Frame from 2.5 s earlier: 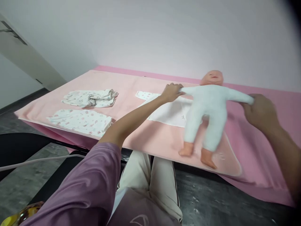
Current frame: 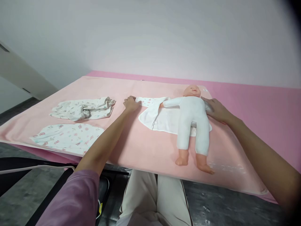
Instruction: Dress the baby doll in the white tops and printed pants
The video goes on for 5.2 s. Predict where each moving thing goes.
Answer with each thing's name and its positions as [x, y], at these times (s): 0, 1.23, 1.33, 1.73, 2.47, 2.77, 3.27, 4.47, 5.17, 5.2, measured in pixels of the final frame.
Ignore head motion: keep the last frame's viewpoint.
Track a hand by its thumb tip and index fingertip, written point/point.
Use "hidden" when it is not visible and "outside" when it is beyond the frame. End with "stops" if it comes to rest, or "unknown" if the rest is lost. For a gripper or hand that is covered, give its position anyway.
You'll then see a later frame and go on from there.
baby doll with white cloth body: [193, 116] [169, 115] [168, 115] [169, 114] [168, 114] [165, 113] [164, 114] [158, 113] [163, 113] [163, 113]
white printed baby top: [179, 115] [173, 114] [173, 113] [174, 114] [174, 115] [171, 114] hidden [169, 114] stops
right hand: [202, 110]/[199, 101] [181, 110]/[182, 105] [181, 110]/[182, 106] [181, 110]/[183, 107] [179, 110]/[185, 107] [180, 111]/[185, 108] [189, 114]/[193, 107] [189, 107]/[191, 107] [185, 106]/[188, 109] [183, 105]/[186, 109]

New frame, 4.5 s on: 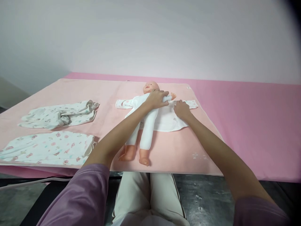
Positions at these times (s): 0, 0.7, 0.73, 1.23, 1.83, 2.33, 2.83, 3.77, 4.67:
baby doll with white cloth body: [145, 114] [149, 113] [149, 113] [149, 112] [151, 113] [157, 112] stops
white printed baby top: [157, 113] [156, 112] [155, 112] [151, 110] [151, 111] [154, 110] [155, 110] stops
left hand: [166, 102]/[165, 100] [158, 98]/[162, 96] [155, 97]/[160, 96] [145, 99]/[149, 96] [124, 108]/[122, 105] [117, 106]/[118, 106] [117, 101]/[115, 105] [127, 103]/[130, 101] [140, 110]/[137, 112]
right hand: [174, 105]/[176, 105] [169, 104]/[172, 108] [167, 104]/[170, 107] [161, 100]/[164, 105] [176, 108]/[178, 106] [178, 106]/[182, 106] [190, 104]/[192, 105] [182, 107]/[181, 102] [172, 114]/[175, 116]

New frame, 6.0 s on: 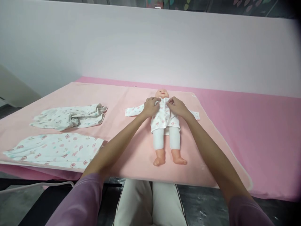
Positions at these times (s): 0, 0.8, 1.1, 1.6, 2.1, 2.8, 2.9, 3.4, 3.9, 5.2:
left hand: [158, 105]/[162, 101] [161, 126]/[159, 124] [164, 128]/[162, 124] [127, 120]/[127, 125] [146, 102]/[143, 106] [152, 102]/[152, 105] [153, 102]/[152, 105] [132, 108]/[130, 111] [131, 108]/[129, 109] [139, 113]/[136, 106]
right hand: [167, 104]/[169, 105] [177, 127]/[175, 125] [173, 130]/[175, 127] [203, 126]/[209, 131] [177, 108]/[177, 104] [173, 105]/[172, 103] [173, 105]/[171, 103] [198, 114]/[198, 116] [200, 112]/[203, 112] [196, 117]/[194, 110]

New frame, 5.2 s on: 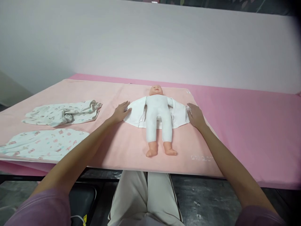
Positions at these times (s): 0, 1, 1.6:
left hand: [132, 108]/[130, 102] [145, 125]/[147, 120] [143, 143]/[142, 129]
right hand: [188, 111]/[186, 104] [177, 129]/[171, 121] [185, 123]/[184, 121]

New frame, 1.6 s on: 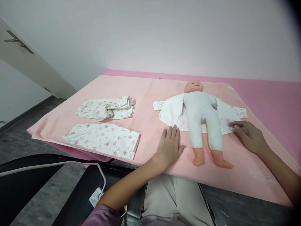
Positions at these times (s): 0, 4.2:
white pants with pink print: [103, 139] [249, 97]
left hand: [185, 145]/[181, 130] outside
right hand: [236, 127]/[231, 125] outside

